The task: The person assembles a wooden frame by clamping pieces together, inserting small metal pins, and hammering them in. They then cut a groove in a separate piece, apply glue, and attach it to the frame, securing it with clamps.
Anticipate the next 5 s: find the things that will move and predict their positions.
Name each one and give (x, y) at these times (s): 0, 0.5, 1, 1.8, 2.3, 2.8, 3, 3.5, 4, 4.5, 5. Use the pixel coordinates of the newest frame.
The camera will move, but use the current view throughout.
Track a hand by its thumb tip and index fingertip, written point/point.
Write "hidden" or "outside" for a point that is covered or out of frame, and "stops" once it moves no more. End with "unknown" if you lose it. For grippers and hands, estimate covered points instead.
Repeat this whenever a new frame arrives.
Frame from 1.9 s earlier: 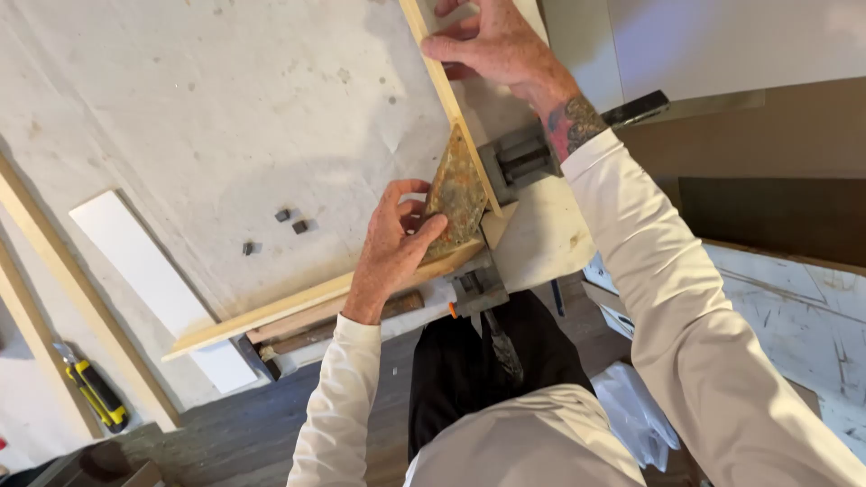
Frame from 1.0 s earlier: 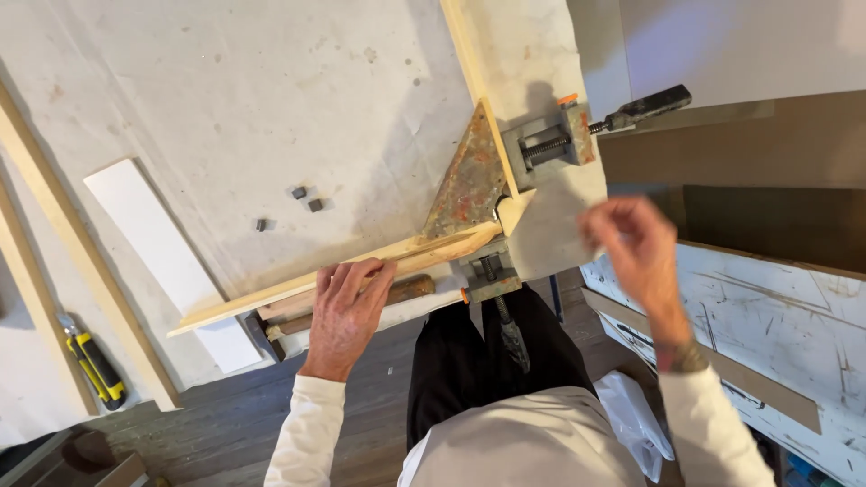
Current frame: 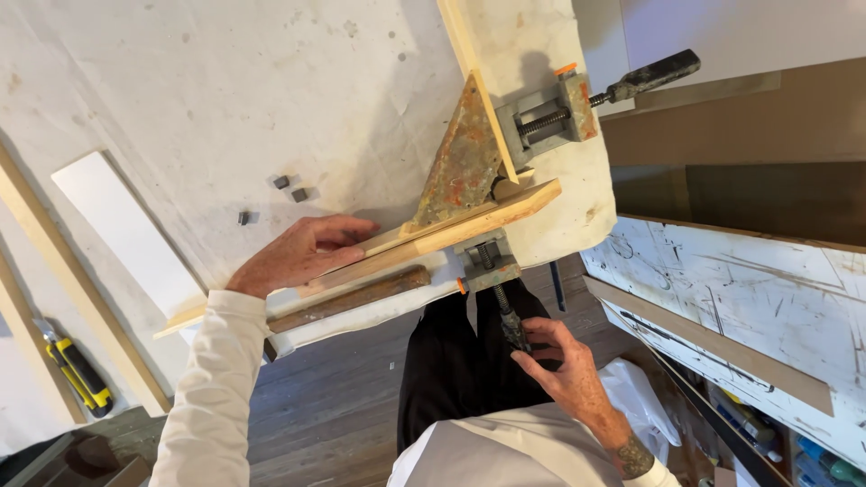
mitered wooden frame strip: (345, 256) (342, 257) (355, 257) (351, 259) (350, 260) (333, 267) (332, 272) (337, 256) (339, 261) (344, 256) (348, 249)
mitered wooden frame strip: (463, 47) (463, 47) (463, 47) (463, 47) (463, 47) (463, 47) (463, 47) (463, 47) (463, 47) (467, 16) outside
left hand: (363, 253)/(377, 230) (454, 251)/(458, 228) (473, 238)/(485, 230) (471, 232)/(479, 230) (472, 233)/(480, 231) (481, 235)/(488, 225) (483, 241)/(489, 230) (490, 229)/(486, 219) (497, 236)/(490, 215) (510, 220)/(513, 163) (511, 218)/(515, 161)
right hand: (517, 357)/(525, 327) (510, 358)/(526, 328) (519, 336)/(503, 337) (501, 357)/(520, 330) (531, 338)/(493, 348) (488, 321)/(519, 330) (482, 319)/(501, 344) (484, 318)/(505, 345) (543, 332)/(529, 292) outside (503, 46)/outside

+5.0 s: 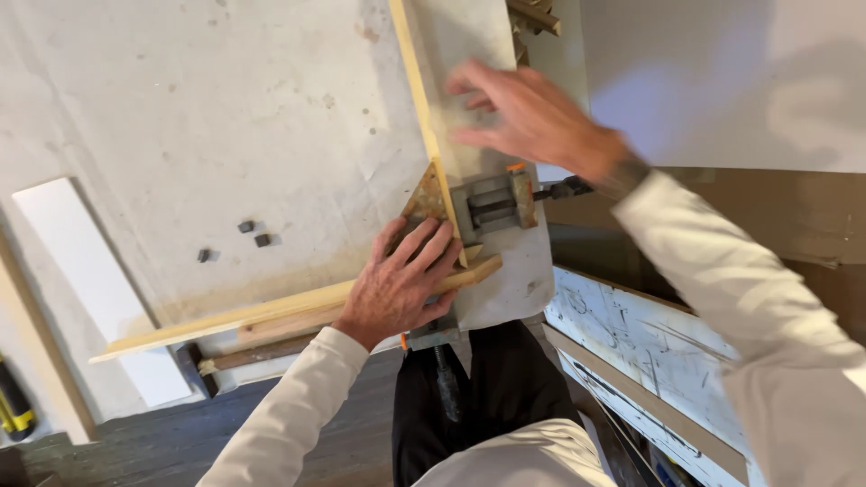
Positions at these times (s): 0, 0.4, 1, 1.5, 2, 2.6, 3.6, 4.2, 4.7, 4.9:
mitered wooden frame strip: (291, 306) (297, 295) (301, 295) (308, 293) (301, 296) (295, 299) (278, 308) (284, 308) (284, 303) (289, 301)
mitered wooden frame strip: (413, 78) (413, 78) (413, 78) (421, 100) stops
black clamp screw handle: (571, 187) (588, 181) (579, 164) (579, 164) (579, 164) (584, 180) (583, 183) (586, 180) (579, 185) (576, 189)
right hand: (452, 141)/(453, 93) (597, 199)/(588, 166) (484, 88)/(480, 83) (405, 79)/(412, 82) (491, 154)/(483, 106) (582, 167)/(586, 207) (595, 200)/(595, 165) (587, 161)/(626, 194) (564, 200)/(582, 188) (566, 205)/(588, 203)

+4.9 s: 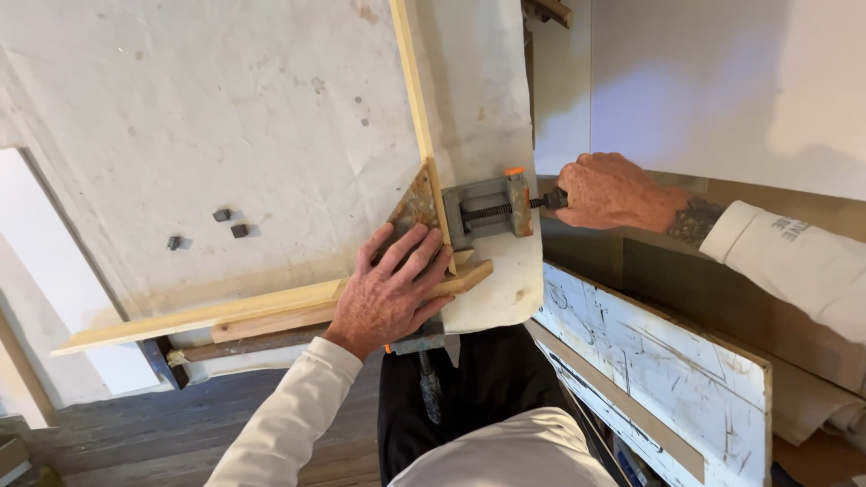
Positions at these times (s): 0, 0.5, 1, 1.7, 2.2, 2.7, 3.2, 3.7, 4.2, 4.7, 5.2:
mitered wooden frame strip: (267, 303) (252, 311) (241, 327) (242, 332) (248, 330) (246, 336) (343, 306) (355, 307) (356, 305) (357, 301) (385, 315)
short wooden spacer block: (355, 306) (345, 312) (343, 312) (433, 300) (431, 300) (377, 306) (345, 303) (336, 297) (336, 295) (336, 296) (352, 305)
left hand: (451, 294)/(450, 252) (455, 297)/(448, 256) (443, 300)/(449, 256) (446, 298)/(453, 258) (444, 302)/(451, 260) (397, 304)/(405, 254) (306, 305)/(325, 280) (309, 302)/(328, 278) (312, 297)/(332, 278) (310, 297)/(331, 277) (358, 289)/(369, 264)
right hand: (563, 211)/(585, 211) (563, 223)/(596, 219) (554, 332)/(543, 330) (427, 383)/(436, 372) (409, 412)/(475, 394) (386, 321)/(473, 289) (389, 315)/(444, 296) (403, 313)/(436, 299) (407, 313)/(437, 297) (407, 314)/(445, 290) (411, 312)/(449, 288)

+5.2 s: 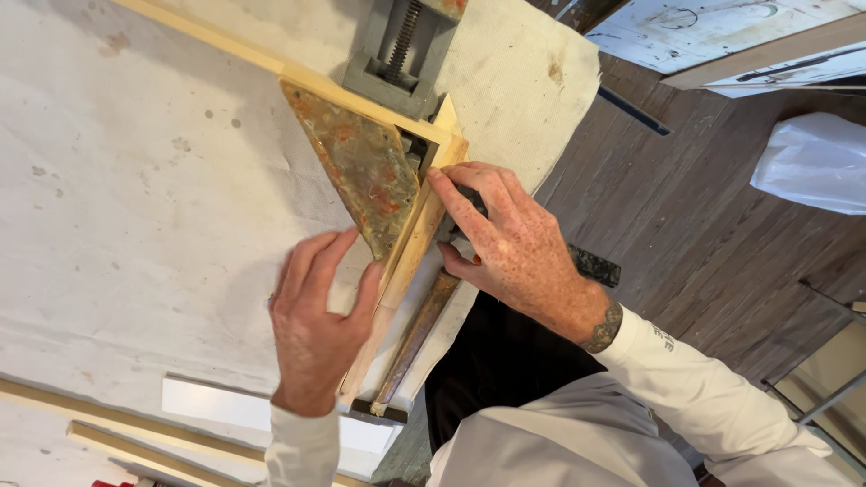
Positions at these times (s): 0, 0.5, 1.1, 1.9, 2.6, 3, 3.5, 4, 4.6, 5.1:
mitered wooden frame strip: (387, 268) (387, 298) (414, 278) (411, 279) (399, 288) (384, 306) (347, 334) (330, 326) (347, 348) (386, 308)
short wooden spacer block: (403, 273) (404, 285) (413, 270) (417, 265) (410, 271) (406, 285) (388, 299) (388, 299) (397, 296) (406, 284)
black clamp screw handle: (593, 266) (593, 266) (593, 266) (584, 263) (574, 264) (585, 264) (585, 264) (585, 264) (585, 264) (578, 259)
left hand: (375, 261)/(354, 234) (440, 194)/(443, 133) (451, 190)/(460, 139) (440, 202)/(457, 137) (437, 207)/(447, 147) (441, 213)/(427, 150) (460, 213)/(426, 134) (427, 175)/(424, 182) (443, 201)/(428, 143) (436, 209)/(425, 141)
right hand: (451, 226)/(436, 171) (449, 224)/(442, 173) (460, 234)/(451, 174) (576, 241)/(587, 285) (583, 266)/(554, 254) (581, 219)/(580, 214) (439, 142)/(475, 139) (445, 133)/(453, 128) (621, 178)/(632, 204) (565, 261)/(556, 232)

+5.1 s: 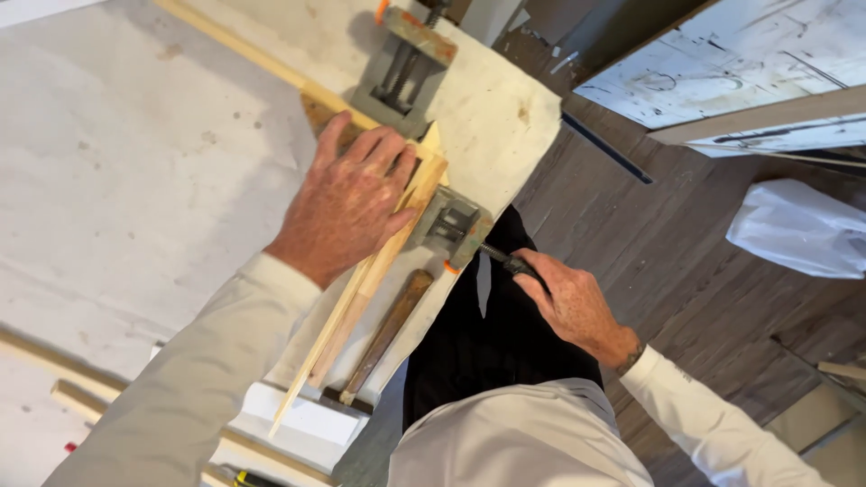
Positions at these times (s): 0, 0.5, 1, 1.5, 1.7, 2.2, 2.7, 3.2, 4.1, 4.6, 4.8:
mitered wooden frame strip: (355, 284) (351, 290) (349, 291) (348, 291) (352, 282) (351, 279) (350, 277) (347, 284) (348, 321) stops
short wooden spacer block: (377, 273) (373, 275) (434, 190) (377, 262) (379, 261) (378, 263) (375, 263) (372, 267) (378, 296) stops
left hand: (410, 214)/(405, 157) (409, 211)/(406, 156) (399, 189)/(405, 161) (410, 215)/(411, 146) (412, 209)/(411, 149) (412, 206)/(413, 150) (408, 209)/(412, 149) (409, 209)/(413, 149) outside outside outside
right hand: (519, 274)/(515, 249) (509, 282)/(514, 262) (505, 288)/(542, 298) (472, 192)/(467, 123) (443, 195)/(438, 114) (473, 187)/(501, 93) (499, 204)/(514, 112) (583, 137)/(552, 150) outside outside outside

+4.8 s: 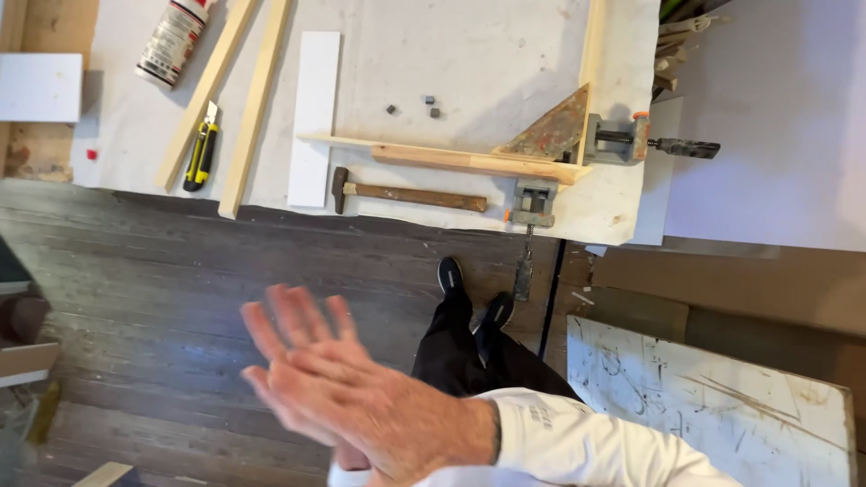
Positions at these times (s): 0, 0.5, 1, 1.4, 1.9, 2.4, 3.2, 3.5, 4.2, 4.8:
black clamp screw handle: (522, 277) (522, 277) (522, 277) (517, 275) (524, 287) (506, 239) stops
black clamp screw handle: (687, 149) (687, 149) (687, 149) (680, 146) (655, 118) (640, 90) stops
small stack of metal pins: (391, 110) (391, 110) (391, 110) (391, 110) (391, 110) (386, 112) (418, 102) (410, 106) (406, 116) (378, 79)
small metal pin: hidden hidden hidden hidden hidden hidden hidden hidden (411, 113) (451, 126)
left hand: (173, 388)/(198, 303) (228, 307)/(244, 265) (402, 335)/(413, 308) (546, 274)/(530, 292) (547, 290)/(535, 300) (390, 119)/(385, 110) (418, 100)/(430, 107) (408, 102)/(418, 104) (407, 117)/(419, 119) (392, 127)/(395, 127)
right hand: outside/(266, 368) (388, 435)/(354, 364) (375, 237)/(363, 210) (658, 179)/(681, 168) (655, 171)/(681, 163) unknown

